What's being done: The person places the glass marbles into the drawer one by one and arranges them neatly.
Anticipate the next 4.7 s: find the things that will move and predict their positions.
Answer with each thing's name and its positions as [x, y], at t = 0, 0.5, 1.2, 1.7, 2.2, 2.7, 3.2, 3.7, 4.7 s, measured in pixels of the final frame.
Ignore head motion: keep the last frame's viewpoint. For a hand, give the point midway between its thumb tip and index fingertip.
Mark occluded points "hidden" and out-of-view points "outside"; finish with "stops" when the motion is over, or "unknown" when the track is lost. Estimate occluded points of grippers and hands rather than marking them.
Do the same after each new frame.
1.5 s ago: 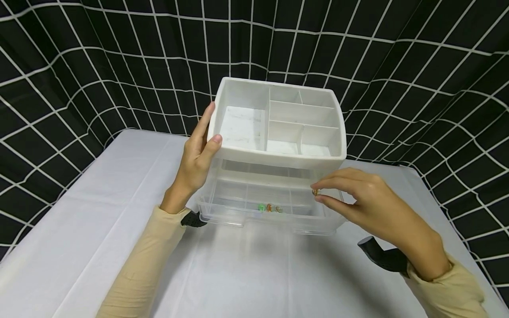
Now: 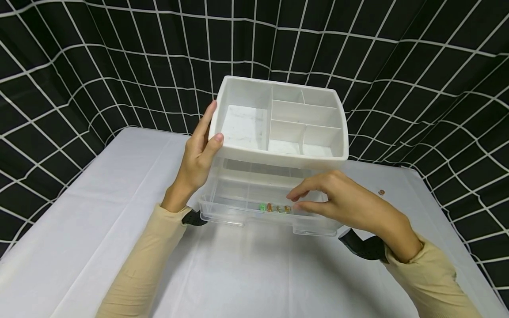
right hand: [297, 206] [303, 201] [335, 190] [352, 188] [360, 183] [368, 181] [373, 180] [377, 185] [380, 189]

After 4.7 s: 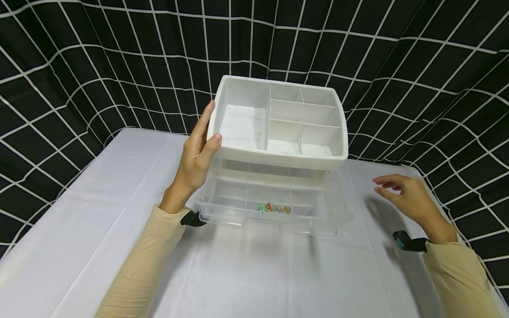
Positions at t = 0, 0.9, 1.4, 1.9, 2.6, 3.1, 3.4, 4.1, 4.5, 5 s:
right hand: [380, 185] [385, 192] [386, 193] [384, 192] [381, 197] [380, 197] [381, 196] [382, 192] [381, 191] [377, 189]

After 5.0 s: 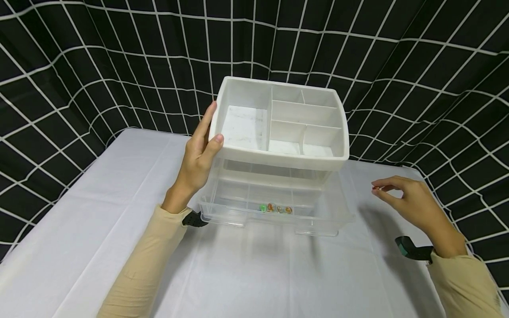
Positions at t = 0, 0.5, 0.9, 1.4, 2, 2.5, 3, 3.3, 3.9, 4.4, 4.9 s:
red swirl glass marble: [375, 187] [371, 185] [367, 183] [363, 182] [354, 185] [338, 190] [317, 192] [308, 195] [294, 198] [264, 202] [264, 202]
right hand: [378, 190] [374, 187] [371, 186] [367, 186] [359, 188] [342, 193] [320, 197] [315, 201] [301, 204] [299, 200] [305, 204]

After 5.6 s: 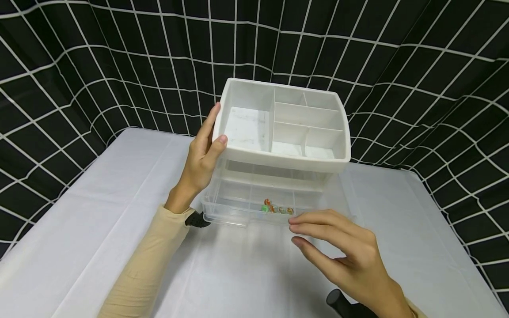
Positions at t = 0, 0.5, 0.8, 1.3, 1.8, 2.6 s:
red swirl glass marble: [267, 202] [267, 202] [267, 202] [267, 202] [267, 200] [266, 178]
clear plastic drawer: [274, 204] [274, 204] [274, 204] [274, 204] [275, 202] [273, 186]
right hand: [299, 237] [277, 251] [273, 244] [271, 233] [272, 223] [271, 194]

